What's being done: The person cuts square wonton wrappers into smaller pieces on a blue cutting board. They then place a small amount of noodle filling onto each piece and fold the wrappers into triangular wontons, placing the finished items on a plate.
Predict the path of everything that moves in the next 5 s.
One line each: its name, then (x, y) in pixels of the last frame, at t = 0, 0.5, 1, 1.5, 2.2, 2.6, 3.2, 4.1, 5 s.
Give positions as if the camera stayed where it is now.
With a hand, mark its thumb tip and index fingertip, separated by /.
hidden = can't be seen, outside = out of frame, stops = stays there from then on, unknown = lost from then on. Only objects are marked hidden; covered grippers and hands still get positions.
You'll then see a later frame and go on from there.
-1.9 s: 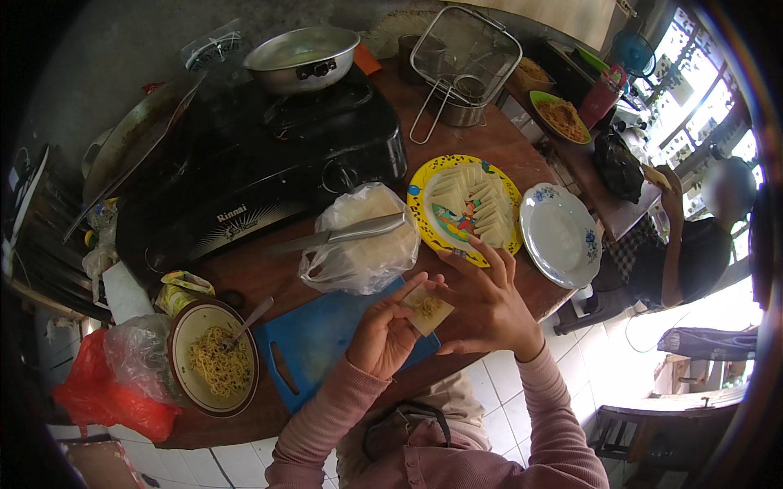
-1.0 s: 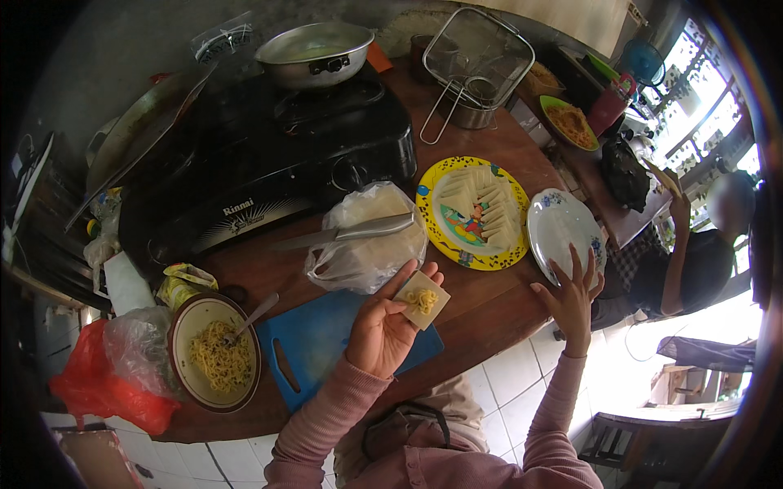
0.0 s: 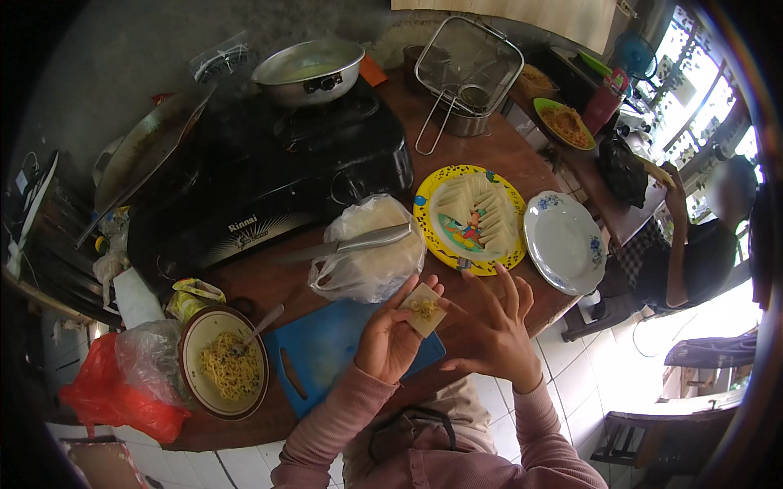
small wonton wrapper with noodle filling: (423, 311) (425, 316) (407, 356) (403, 359) (405, 370) (401, 374) (406, 370) (403, 380) (402, 378)
left hand: (409, 311)/(420, 275) (407, 325)/(411, 281) (373, 349)/(396, 324) (373, 357)/(394, 338) (382, 373)/(394, 346) (407, 390)/(387, 346) (400, 385)/(390, 352) (386, 400)/(372, 366) (381, 395)/(370, 362)
right hand: (437, 366)/(448, 303) (433, 354)/(436, 340) (442, 352)/(432, 350) (430, 366)/(428, 363) (417, 377)/(427, 363) (414, 372)/(421, 359) (408, 371)/(421, 359) (404, 387)/(415, 367) (402, 383)/(414, 359)

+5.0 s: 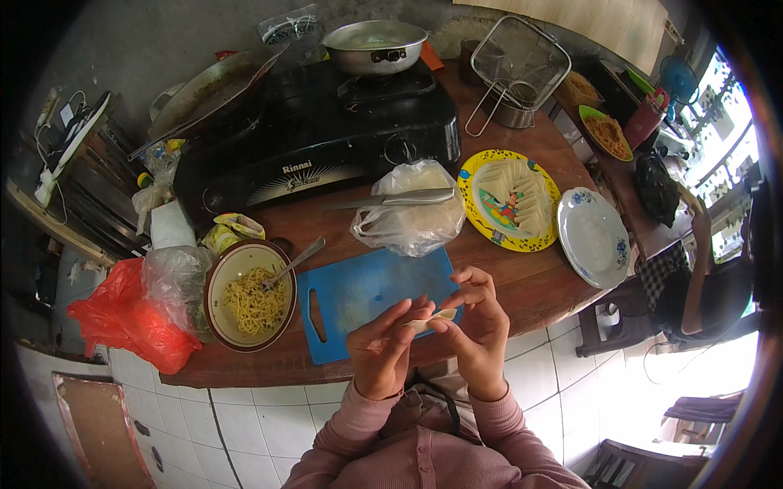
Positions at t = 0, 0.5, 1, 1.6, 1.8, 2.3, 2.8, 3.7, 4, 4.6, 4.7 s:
small wonton wrapper with noodle filling: (428, 320) (422, 322) (426, 321) (431, 319) (423, 325) (426, 345) (409, 352) (412, 340) (416, 327) (428, 328) (432, 326)
left hand: (405, 335)/(401, 298) (400, 332)/(400, 293) (423, 345)/(413, 292) (413, 334)/(421, 305) (415, 338)/(423, 315) (406, 356)/(408, 340) (407, 367)/(408, 349) (388, 349)/(387, 335) (403, 346)/(404, 312) (420, 341)/(416, 320) (419, 342)/(415, 322)
right hand: (427, 326)/(443, 305) (429, 328)/(440, 319) (447, 320)/(455, 318) (439, 320)/(451, 319) (434, 330)/(448, 326) (422, 358)/(436, 334) (413, 360)/(424, 344) (412, 359)/(420, 331) (429, 339)/(432, 324) (438, 330)/(436, 314) (442, 328)/(441, 314)

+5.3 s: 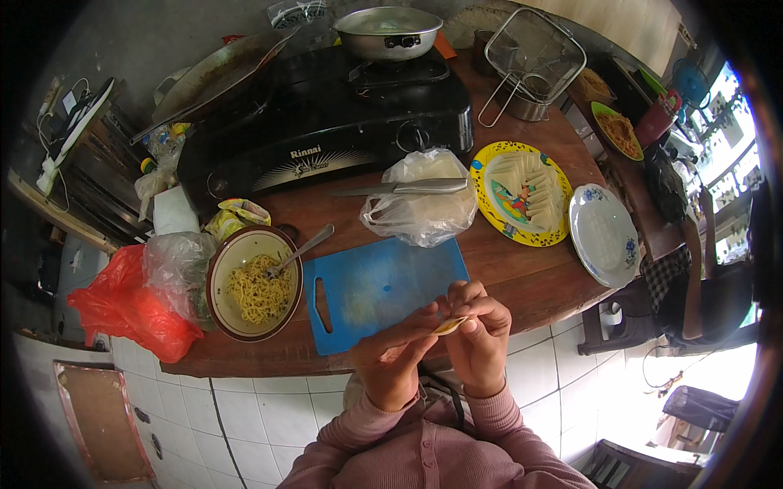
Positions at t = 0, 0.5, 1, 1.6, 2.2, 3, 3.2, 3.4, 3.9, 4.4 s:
small wonton wrapper with noodle filling: (449, 325) (448, 328) (452, 331) (451, 333) (445, 325) (447, 326) (450, 326) (446, 328) (446, 346) (446, 348)
left hand: (430, 336)/(428, 323) (435, 343)/(431, 326) (437, 336)/(434, 328) (437, 342)/(430, 327) (436, 333)/(430, 315) (439, 330)/(439, 322) (443, 335)/(437, 321) (441, 337)/(435, 322) (434, 346)/(430, 342) (434, 363)/(430, 346)
right hand: (459, 328)/(459, 317) (461, 329)/(461, 319) (456, 337)/(455, 325) (463, 336)/(462, 326) (461, 328)/(460, 318) (447, 332)/(449, 322) (452, 334)/(451, 324) (445, 337)/(449, 325) (431, 358)/(439, 337) (429, 357)/(433, 331)

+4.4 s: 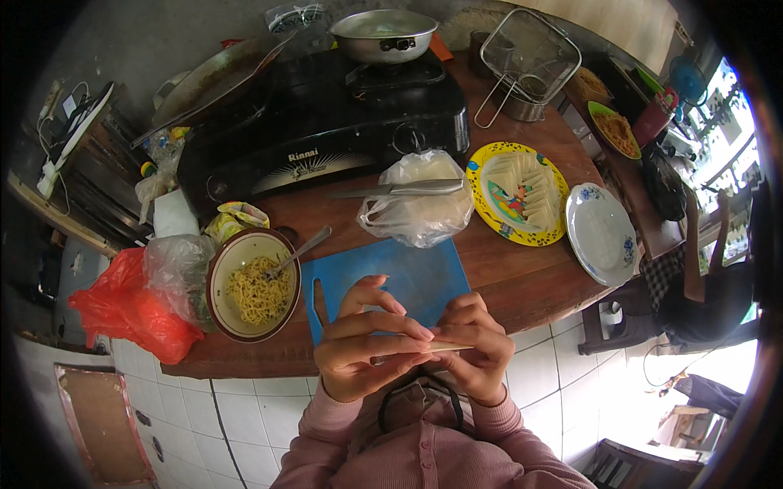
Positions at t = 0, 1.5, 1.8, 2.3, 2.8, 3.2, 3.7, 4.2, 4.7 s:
small wonton wrapper with noodle filling: (442, 347) (442, 340) (442, 338) (442, 334) (442, 336) (440, 331) (437, 331) (420, 294) (411, 236)
left hand: (430, 362)/(425, 345) (423, 347)/(426, 338) (429, 345)/(433, 330) (429, 344)/(430, 331) (431, 344)/(435, 331) (437, 344)/(439, 324) (432, 339)/(436, 326) (417, 302)/(418, 274) (407, 248)/(415, 240)
right hand: (425, 356)/(428, 330) (426, 341)/(422, 315) (430, 341)/(424, 317) (425, 345)/(424, 319) (420, 343)/(420, 320) (419, 345)/(420, 323) (414, 344)/(419, 327) (414, 321)/(415, 306) (419, 239)/(414, 232)

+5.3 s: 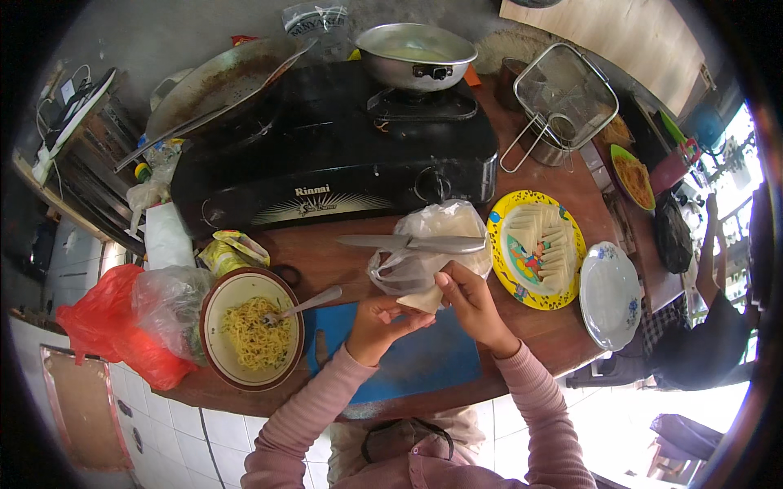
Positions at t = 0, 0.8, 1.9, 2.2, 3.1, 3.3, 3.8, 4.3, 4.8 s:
left hand: (426, 316)/(429, 300) (423, 316)/(425, 309) (420, 317)/(422, 312) (417, 317)/(419, 317) (422, 321)/(427, 312) (423, 322)/(427, 312) (417, 313)/(418, 312) (418, 317)/(416, 319) (422, 316)/(424, 308)
right hand: (436, 278)/(439, 291) (434, 282)/(444, 295) (422, 297)/(428, 300) (418, 300)/(426, 301) (423, 303)/(428, 300) (424, 301)/(430, 301) (433, 287)/(437, 292) stops

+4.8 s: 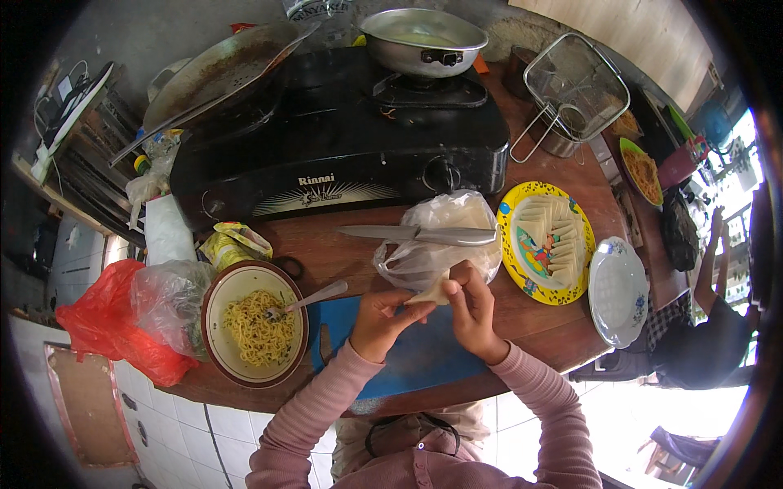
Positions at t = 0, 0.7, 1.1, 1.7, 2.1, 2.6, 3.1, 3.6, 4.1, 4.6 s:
small wonton wrapper with noodle filling: (432, 292) (419, 285) (417, 287) (431, 304) (428, 300) (428, 306) (430, 303) (438, 295) (444, 303) (451, 308)
left hand: (430, 310)/(432, 302) (421, 307)/(424, 289) (419, 308)/(425, 286) (435, 322)/(438, 299) (440, 315)/(443, 299) (442, 318)/(442, 314) (439, 314)/(437, 305) (444, 315)/(442, 307) (445, 318)/(437, 316) (438, 311)/(439, 302)
right hand: (445, 283)/(447, 288) (432, 300)/(434, 301) (431, 303)/(432, 305) (443, 289)/(448, 288) (444, 295)/(446, 295) (446, 291)/(447, 296) (448, 289)/(447, 285) (457, 294)/(455, 291) (450, 312)/(447, 302) (452, 312)/(451, 305)

